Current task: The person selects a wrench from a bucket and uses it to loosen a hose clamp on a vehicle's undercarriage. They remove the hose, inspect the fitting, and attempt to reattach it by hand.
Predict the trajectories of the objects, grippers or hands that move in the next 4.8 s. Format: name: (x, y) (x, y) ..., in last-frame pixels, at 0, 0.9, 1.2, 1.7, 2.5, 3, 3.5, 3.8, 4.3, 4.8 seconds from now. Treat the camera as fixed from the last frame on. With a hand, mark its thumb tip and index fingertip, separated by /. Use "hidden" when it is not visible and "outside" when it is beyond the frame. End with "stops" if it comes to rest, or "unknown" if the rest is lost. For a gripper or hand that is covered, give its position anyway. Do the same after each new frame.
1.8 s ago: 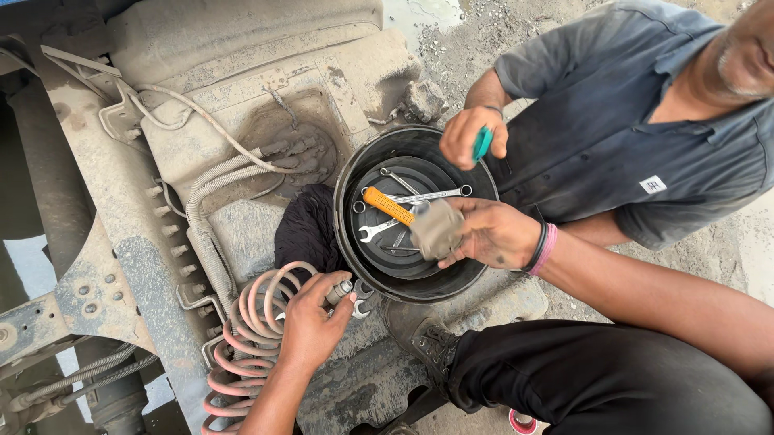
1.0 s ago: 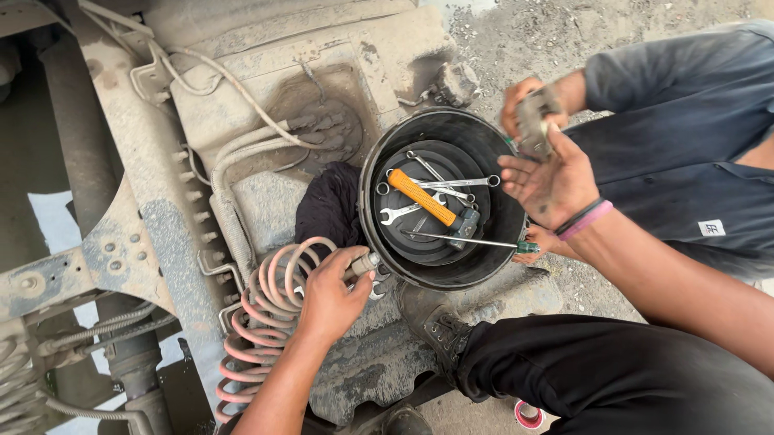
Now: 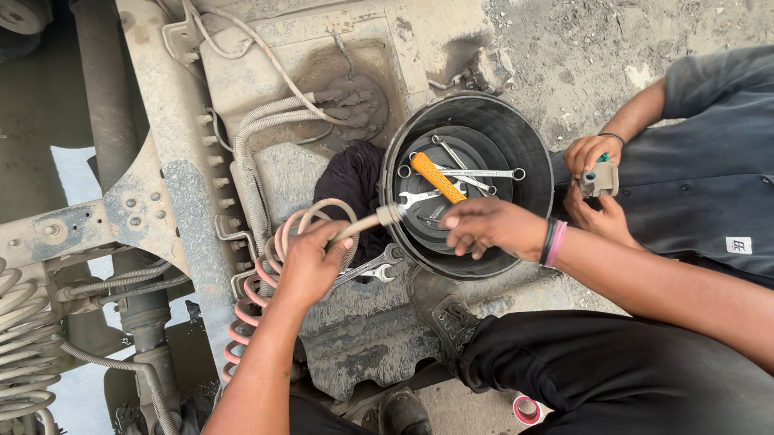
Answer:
pink coiled air hose with metal fitting: (278, 260) (296, 267) (294, 270) (292, 273) (288, 279) (285, 281) (287, 286) (288, 288) (287, 289) (281, 296)
left hand: (350, 241)/(348, 226) (387, 279)/(367, 250) (383, 283)/(366, 259) (388, 285)/(374, 259) (389, 282)/(381, 262) (399, 285)/(386, 267) (400, 292)/(381, 272) (402, 299)/(384, 275) (401, 294)/(385, 276) (410, 299)/(389, 277)
right hand: (451, 222)/(443, 227) (394, 294)/(385, 258) (395, 296)/(387, 265) (404, 290)/(391, 265) (395, 285)/(402, 263) (406, 282)/(415, 270) (408, 293)/(415, 274) (416, 301)/(404, 275) (415, 292)/(408, 271) (413, 284)/(427, 292)

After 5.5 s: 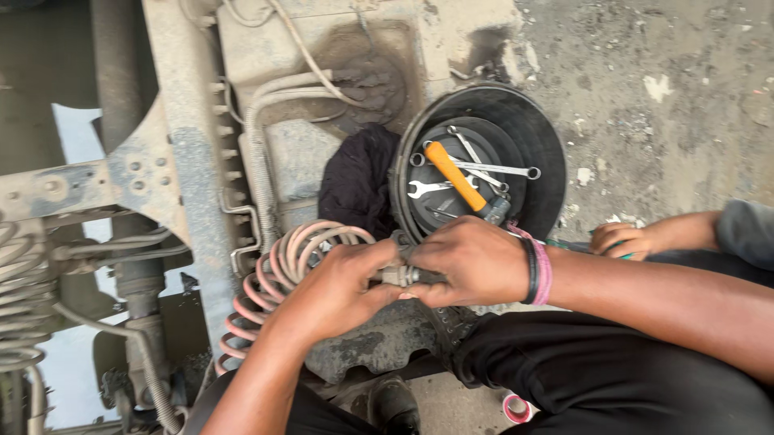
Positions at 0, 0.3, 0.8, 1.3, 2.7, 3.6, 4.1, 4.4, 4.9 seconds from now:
right hand: (418, 301)/(417, 266) (420, 308)/(429, 274) (407, 266)/(416, 297) (410, 289)/(429, 287) (405, 264)/(417, 296) (415, 291)/(421, 265) (410, 273)/(412, 271) (403, 255)/(415, 291) (404, 276)/(427, 281)

